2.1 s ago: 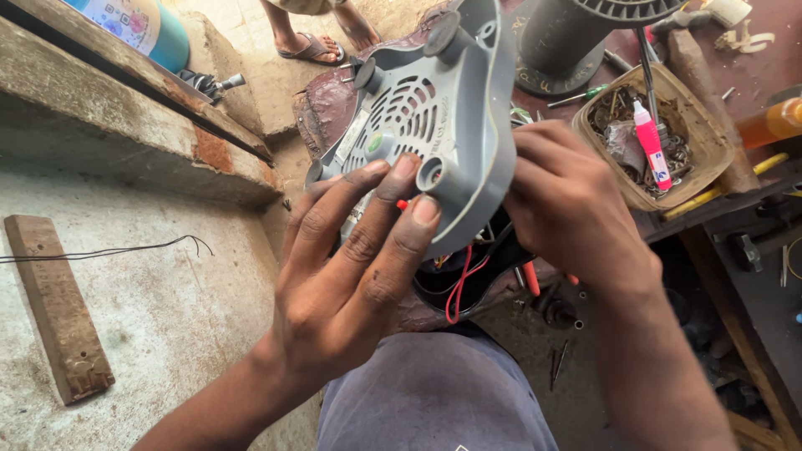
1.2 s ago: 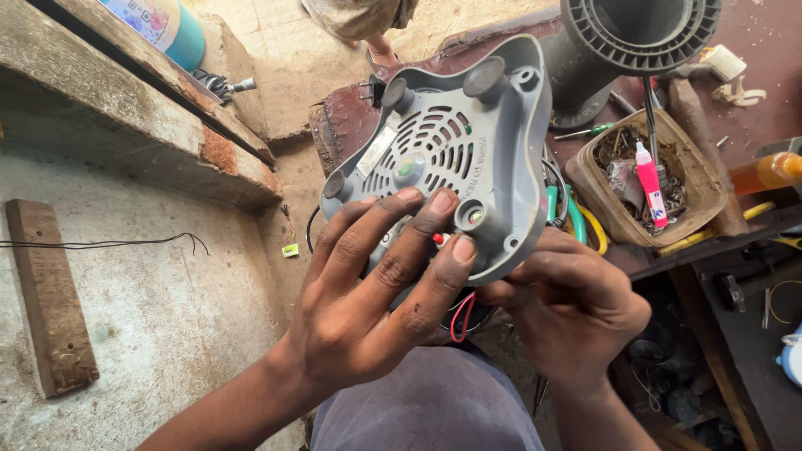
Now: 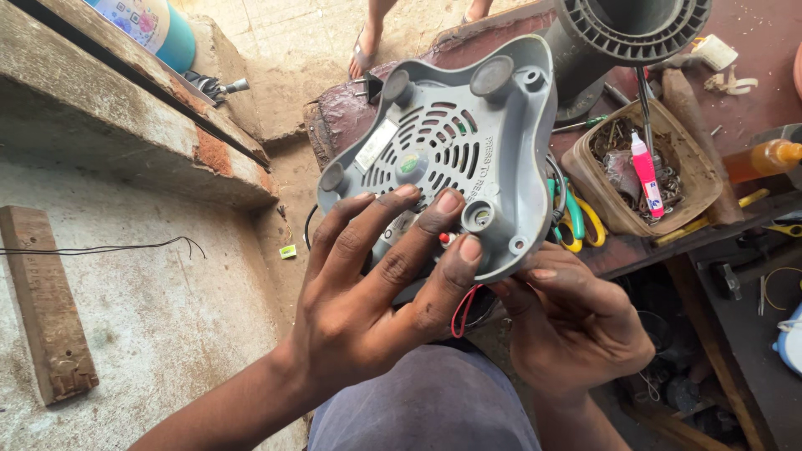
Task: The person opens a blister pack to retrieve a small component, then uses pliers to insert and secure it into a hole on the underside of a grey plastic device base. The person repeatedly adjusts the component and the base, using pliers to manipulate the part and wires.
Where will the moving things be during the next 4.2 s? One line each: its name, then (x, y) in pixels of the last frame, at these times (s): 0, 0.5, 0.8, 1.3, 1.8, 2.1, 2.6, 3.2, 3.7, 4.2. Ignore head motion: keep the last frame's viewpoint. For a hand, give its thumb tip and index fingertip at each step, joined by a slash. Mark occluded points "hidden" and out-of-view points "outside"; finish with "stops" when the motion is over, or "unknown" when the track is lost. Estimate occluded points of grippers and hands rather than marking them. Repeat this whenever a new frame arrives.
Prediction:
grey star-shaped plastic base cover: (429, 163) (420, 167) (425, 167) (419, 153) (417, 159) (420, 181) (420, 183) (438, 190) (410, 163) (436, 180)
black wire with small metal connector: hidden hidden hidden hidden hidden (551, 263) (553, 309) hidden hidden hidden
left hand: (464, 285)/(470, 244) (454, 264)/(460, 226) (451, 259)/(458, 222) (448, 254)/(458, 211) (453, 260)/(470, 220) (451, 284)/(480, 242) (502, 333)/(528, 293) (485, 302)/(502, 287) (449, 293)/(455, 282) (523, 313)/(535, 296)
right hand: (504, 277)/(545, 266) (510, 261)/(547, 259) (495, 261)/(542, 269) (491, 253)/(509, 231) (524, 264)/(534, 241) (564, 308)/(578, 296) (570, 322)/(586, 303) (541, 334)/(555, 320) (531, 318)/(561, 322) (567, 284)/(585, 276)

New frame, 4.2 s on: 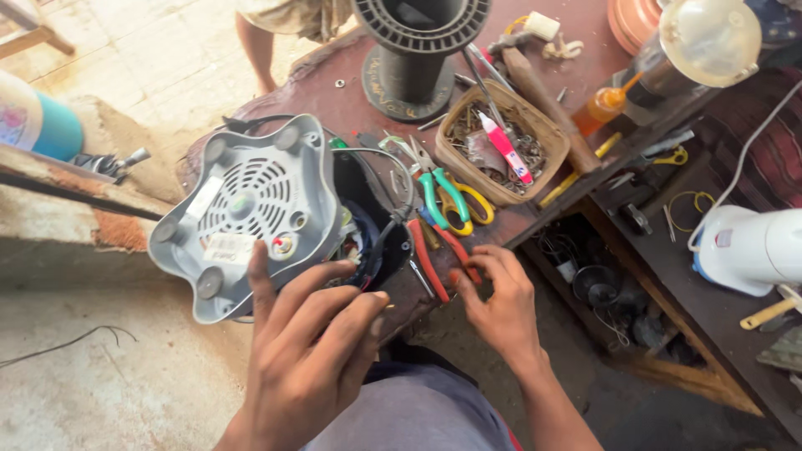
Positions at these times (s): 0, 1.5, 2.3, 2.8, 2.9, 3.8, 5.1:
grey star-shaped plastic base cover: (244, 210) (241, 212) (242, 213) (241, 211) (242, 210) (242, 211) (272, 207)
green-handled long-nose pliers: (432, 182) (476, 295) (452, 288) (451, 290) (451, 291) stops
black wire with small metal connector: hidden (410, 314) (412, 325) (411, 328) (410, 329) (409, 327) (386, 332)
left hand: (377, 315)/(378, 295) (399, 317)/(402, 301) (387, 323)/(397, 310) (389, 324)/(396, 312) (389, 323)/(396, 312) (390, 324)/(394, 307) (388, 334)/(387, 313)
right hand: (459, 269)/(471, 257) (470, 276)/(471, 258) (435, 264)/(439, 248) (434, 281)/(434, 252) (434, 280)/(436, 255) (437, 280)/(447, 265) (463, 308)/(474, 280)

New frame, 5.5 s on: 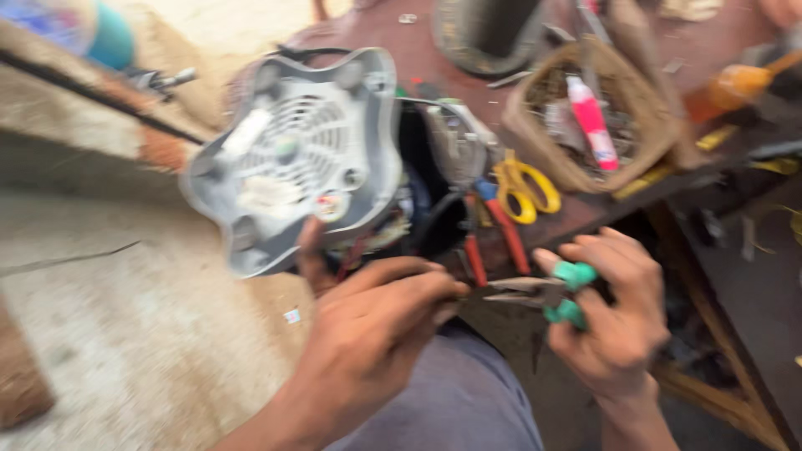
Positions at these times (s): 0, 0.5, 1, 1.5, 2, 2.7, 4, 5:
green-handled long-nose pliers: (554, 292) (538, 311) (534, 310) (534, 312) (531, 312) (564, 307) (594, 314) (500, 179)
black wire with small metal connector: (441, 316) (462, 315) (464, 315) (465, 315) (463, 311) (471, 307) hidden (442, 280)
left hand: (443, 313)/(447, 291) (449, 310)/(457, 297) (449, 306)/(457, 297) (452, 304)/(454, 297) (451, 303)/(453, 294) (447, 308)/(450, 298) (440, 307)/(455, 296) (443, 294)/(419, 266)
right hand: (560, 293)/(551, 257) (536, 287)/(539, 280) (525, 295)/(530, 279) (525, 297)/(538, 288) (528, 300)/(545, 292) (592, 311)/(580, 286) (633, 320)/(630, 285) (495, 241)/(502, 224)

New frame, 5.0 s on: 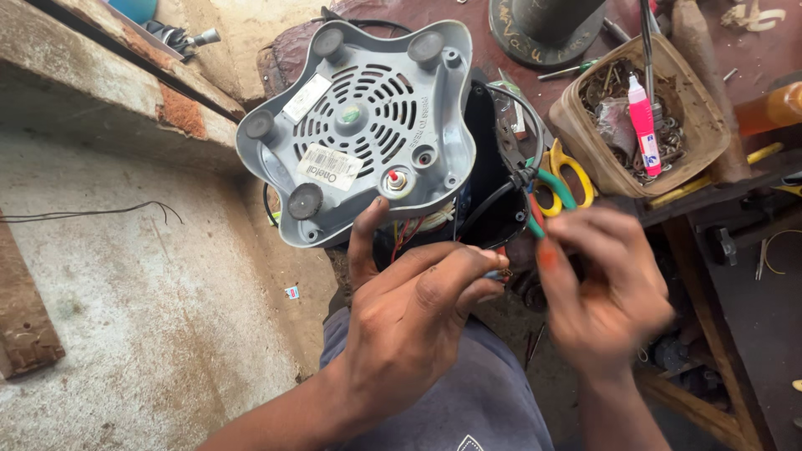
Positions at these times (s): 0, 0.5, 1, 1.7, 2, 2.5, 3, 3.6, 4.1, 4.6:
grey star-shaped plastic base cover: (353, 128) (346, 134) (366, 104) (327, 78) (334, 84) (319, 81) (305, 80) (291, 66) (299, 72) (303, 74)
black wire with small metal connector: (501, 268) (484, 228) (461, 213) (413, 179) (414, 183) (402, 181) (401, 183) (400, 185) (413, 200) (424, 201)
left hand: (495, 283)/(486, 252) (391, 263)/(398, 210) (372, 177)/(385, 119) (339, 165)/(321, 89) (346, 168)/(328, 100) (350, 176)/(326, 113) (340, 175)/(322, 114) (329, 164)/(329, 99) (330, 180)/(335, 129) (336, 183)/(344, 129)
right hand: (541, 235)/(551, 219) (534, 262)/(555, 241) (471, 237)/(484, 214) (424, 197)/(451, 178) (421, 196)/(441, 180) (413, 181)/(422, 173) (411, 179)/(423, 171) (404, 185)/(419, 163) (418, 219)/(420, 199) (425, 218)/(436, 208)

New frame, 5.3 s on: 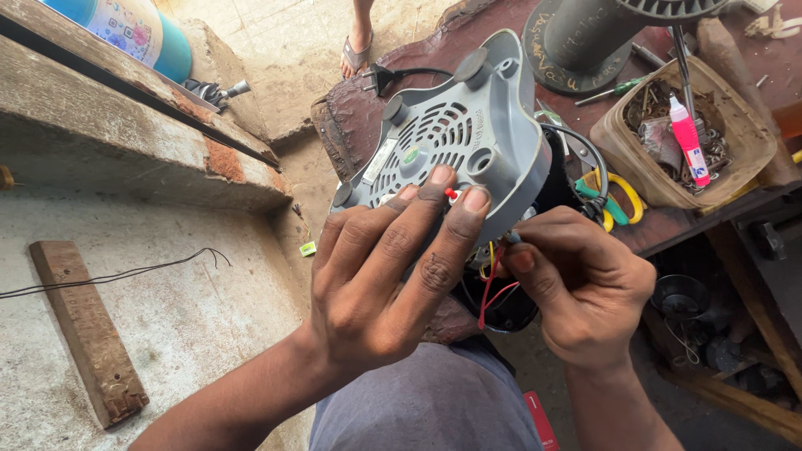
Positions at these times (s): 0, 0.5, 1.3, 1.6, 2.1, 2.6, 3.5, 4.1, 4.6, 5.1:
grey star-shaped plastic base cover: (432, 150) (433, 153) (426, 152) (425, 153) (425, 147) (415, 131) (480, 170) (505, 210) (494, 219) (496, 223)
left hand: (457, 234)/(474, 190) (461, 246)/(474, 195) (453, 250)/(465, 199) (454, 251)/(466, 203) (456, 251)/(474, 209) (499, 276)/(504, 209) (499, 350)/(477, 339) (395, 278)/(376, 241) (407, 286)/(387, 259) (409, 283)/(384, 231)
right hand: (519, 252)/(516, 241) (505, 252)/(526, 231) (504, 244)/(520, 227) (503, 244)/(517, 234) (504, 239)/(521, 225) (521, 227)/(544, 193) (651, 187)/(628, 171) (633, 246)/(620, 227) (617, 226)/(609, 199) (619, 249)/(607, 195)

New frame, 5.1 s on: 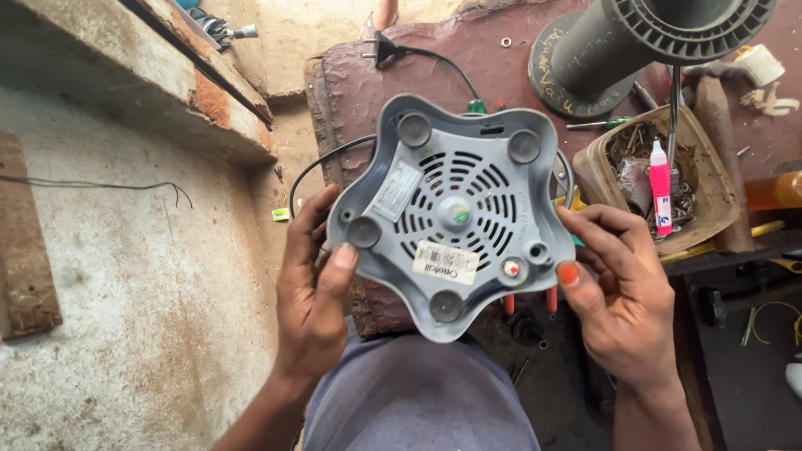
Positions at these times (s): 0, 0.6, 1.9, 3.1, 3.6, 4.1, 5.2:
grey star-shaped plastic base cover: (451, 215) (415, 211) (259, 349) (464, 207) (471, 180) (442, 164) (451, 207)
left hand: (346, 254)/(337, 197) (327, 146)/(346, 116) (128, 315)/(168, 300) (396, 87)/(404, 83) (427, 59)/(436, 55) (412, 50)/(425, 47) (409, 127)/(432, 90)
right hand: (564, 271)/(567, 216) (541, 317)/(599, 246) (528, 253)/(535, 228) (559, 257)/(593, 227) (608, 221)/(629, 195) (575, 205)/(602, 172) (519, 303)/(558, 272)

